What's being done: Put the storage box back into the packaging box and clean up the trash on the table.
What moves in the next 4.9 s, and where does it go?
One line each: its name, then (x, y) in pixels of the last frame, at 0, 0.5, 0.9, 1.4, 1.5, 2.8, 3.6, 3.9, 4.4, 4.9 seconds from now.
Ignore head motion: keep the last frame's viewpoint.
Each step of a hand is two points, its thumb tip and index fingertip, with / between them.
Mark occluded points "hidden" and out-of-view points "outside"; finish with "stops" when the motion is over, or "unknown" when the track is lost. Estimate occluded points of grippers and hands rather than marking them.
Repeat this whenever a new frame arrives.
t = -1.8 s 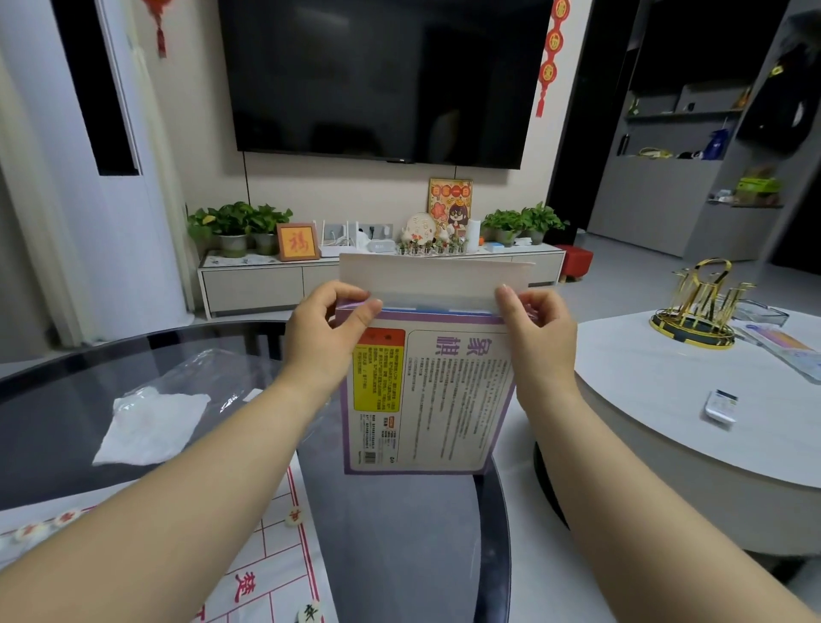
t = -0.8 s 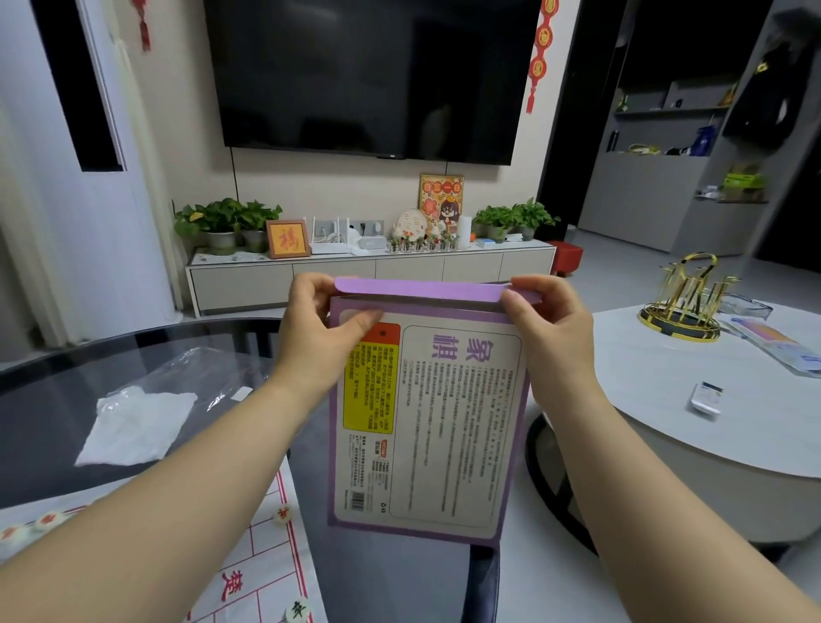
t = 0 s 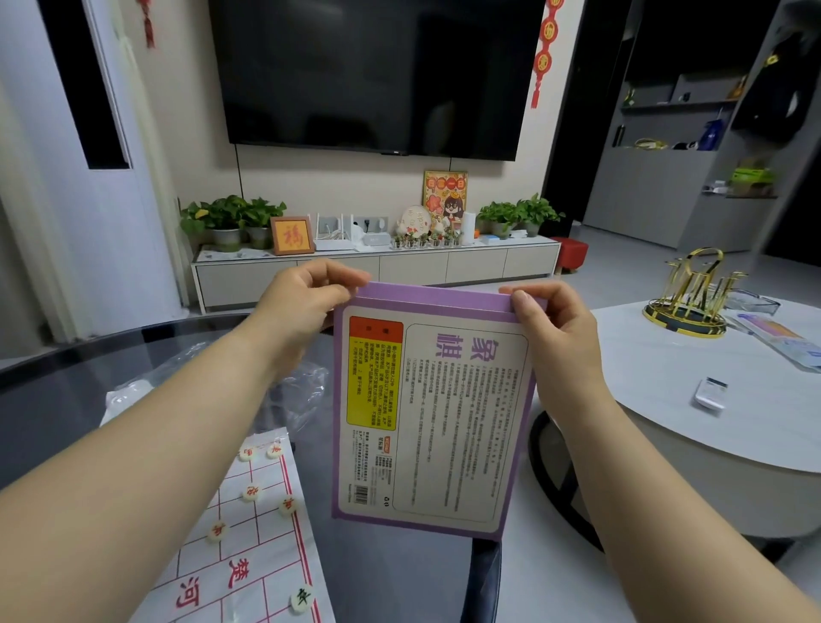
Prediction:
purple Chinese chess packaging box: (431, 414) (432, 416) (433, 418) (433, 418) (434, 419) (433, 419) (450, 476) (425, 409) (92, 359) outside
left hand: (353, 275)/(370, 275) (365, 278)/(380, 274) (389, 316)/(388, 298) (451, 306)/(460, 269) (449, 306)/(458, 272) (403, 332)/(408, 272) (379, 526)/(393, 471) (342, 438)/(342, 422) outside outside
right hand: (512, 288)/(508, 292) (508, 295)/(516, 302) (501, 308)/(506, 302) (516, 315)/(524, 283) (525, 322)/(529, 289) (516, 334)/(529, 312) (515, 486)/(501, 500) (498, 440)/(487, 431) (172, 390)/(158, 386) outside

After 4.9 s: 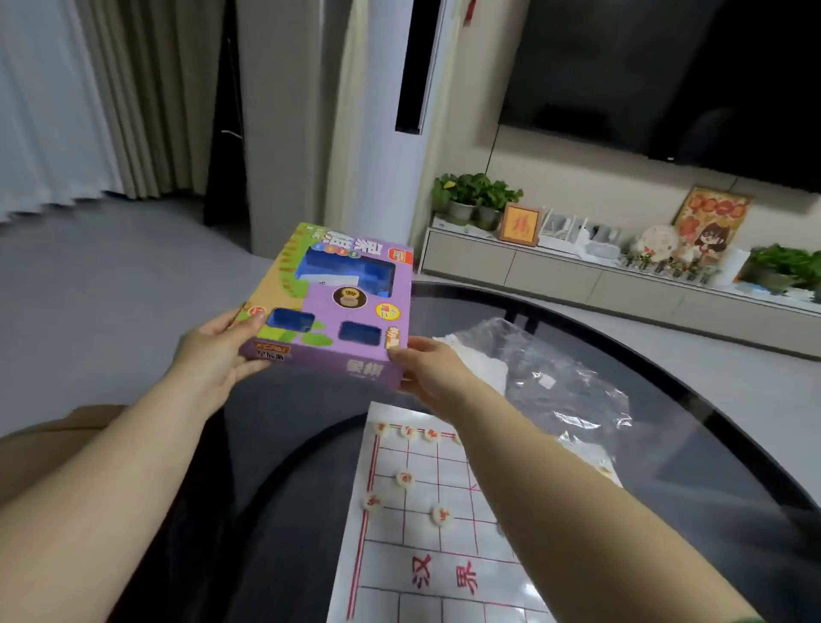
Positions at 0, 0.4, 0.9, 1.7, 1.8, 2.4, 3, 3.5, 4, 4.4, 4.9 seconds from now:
purple Chinese chess packaging box: (331, 301) (296, 320) (307, 320) stops
clear plastic bag with white tissue: (526, 379) (526, 379) (495, 368) (494, 351) (483, 334) outside (132, 566) (122, 560) (115, 587) (148, 601) (101, 561)
left hand: (267, 313)/(267, 302) (243, 327)/(240, 324) (251, 321)/(234, 323) (246, 319)/(238, 304) (254, 312)/(259, 300) (250, 269)/(273, 254) (66, 465)/(86, 439) (38, 419)/(78, 459) (86, 505)/(59, 500) (200, 503)/(193, 441) (146, 420)/(129, 428)
right hand: (387, 350)/(382, 347) (349, 379)/(342, 364) (458, 391)/(475, 364) (509, 349)/(489, 336) (523, 321)/(500, 314) (531, 179)/(553, 114) (342, 427)/(307, 420) (281, 485)/(267, 478) (247, 494)/(270, 409) (243, 475)/(241, 392) (246, 453)/(255, 437)

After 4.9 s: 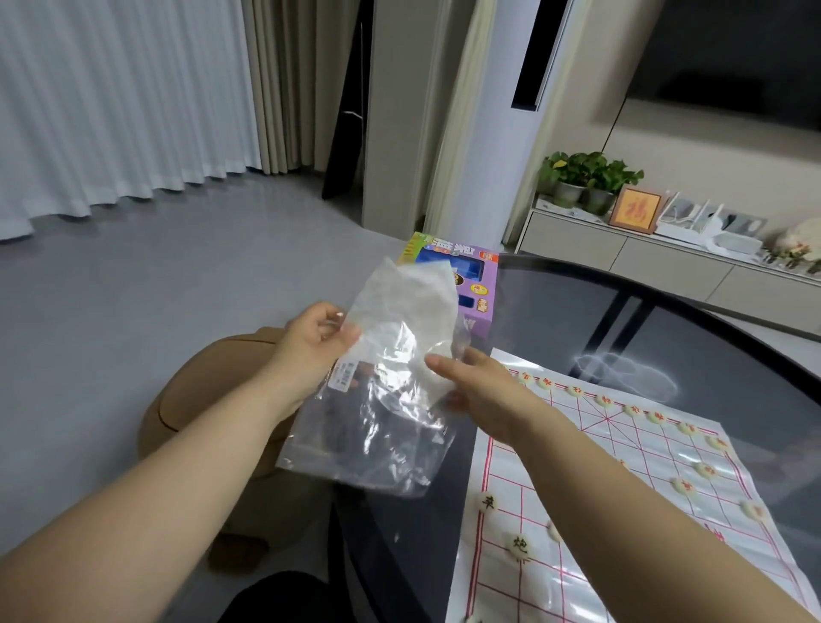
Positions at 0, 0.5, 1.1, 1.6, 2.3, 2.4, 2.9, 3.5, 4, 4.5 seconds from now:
clear plastic bag with white tissue: (385, 379) (420, 362) (435, 364) (405, 416) (311, 455) (291, 452) (320, 406) (314, 404) (270, 404) (244, 416)
left hand: (358, 323)/(353, 324) (380, 338)/(392, 319) (393, 362)/(394, 346) (354, 400)/(365, 395) (277, 440)/(273, 435) (259, 438)/(241, 422) (203, 482)/(196, 438) (187, 466)/(200, 434) (260, 407)/(262, 398) (232, 406)/(239, 388)
right hand: (422, 357)/(420, 352) (458, 371)/(454, 356) (538, 318)/(497, 322) (421, 435)/(413, 416) (352, 399)/(328, 389) (351, 367)/(327, 384) (333, 383)/(337, 369) (327, 378)/(330, 362) (277, 377)/(276, 354) (294, 362)/(309, 337)

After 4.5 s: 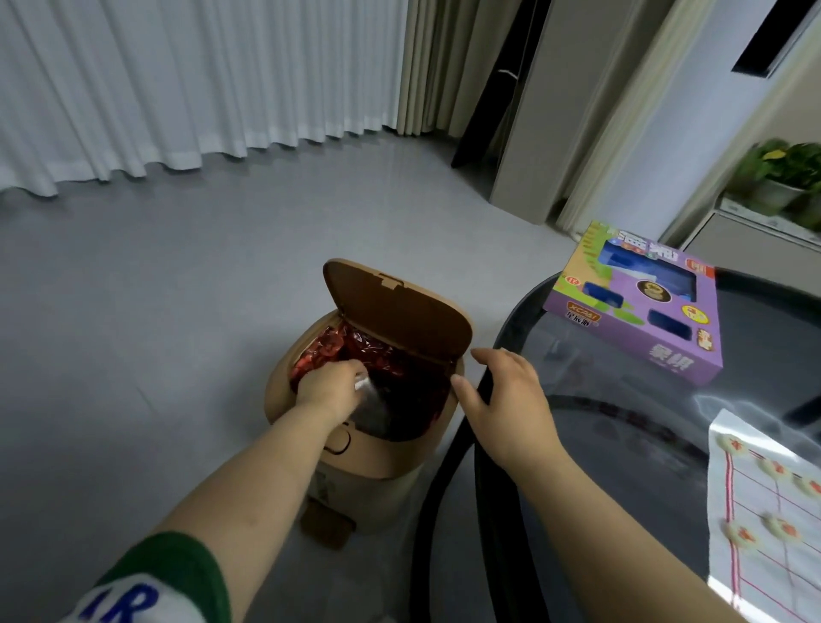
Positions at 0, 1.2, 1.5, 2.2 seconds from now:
brown trash can lid: (398, 312) (372, 368) stops
left hand: (359, 386)/(367, 367) (360, 437)/(334, 452) (371, 418)/(358, 382) (731, 591)/(712, 545)
right hand: (453, 366)/(469, 335) (463, 364)/(478, 330) (466, 362)/(477, 332) outside

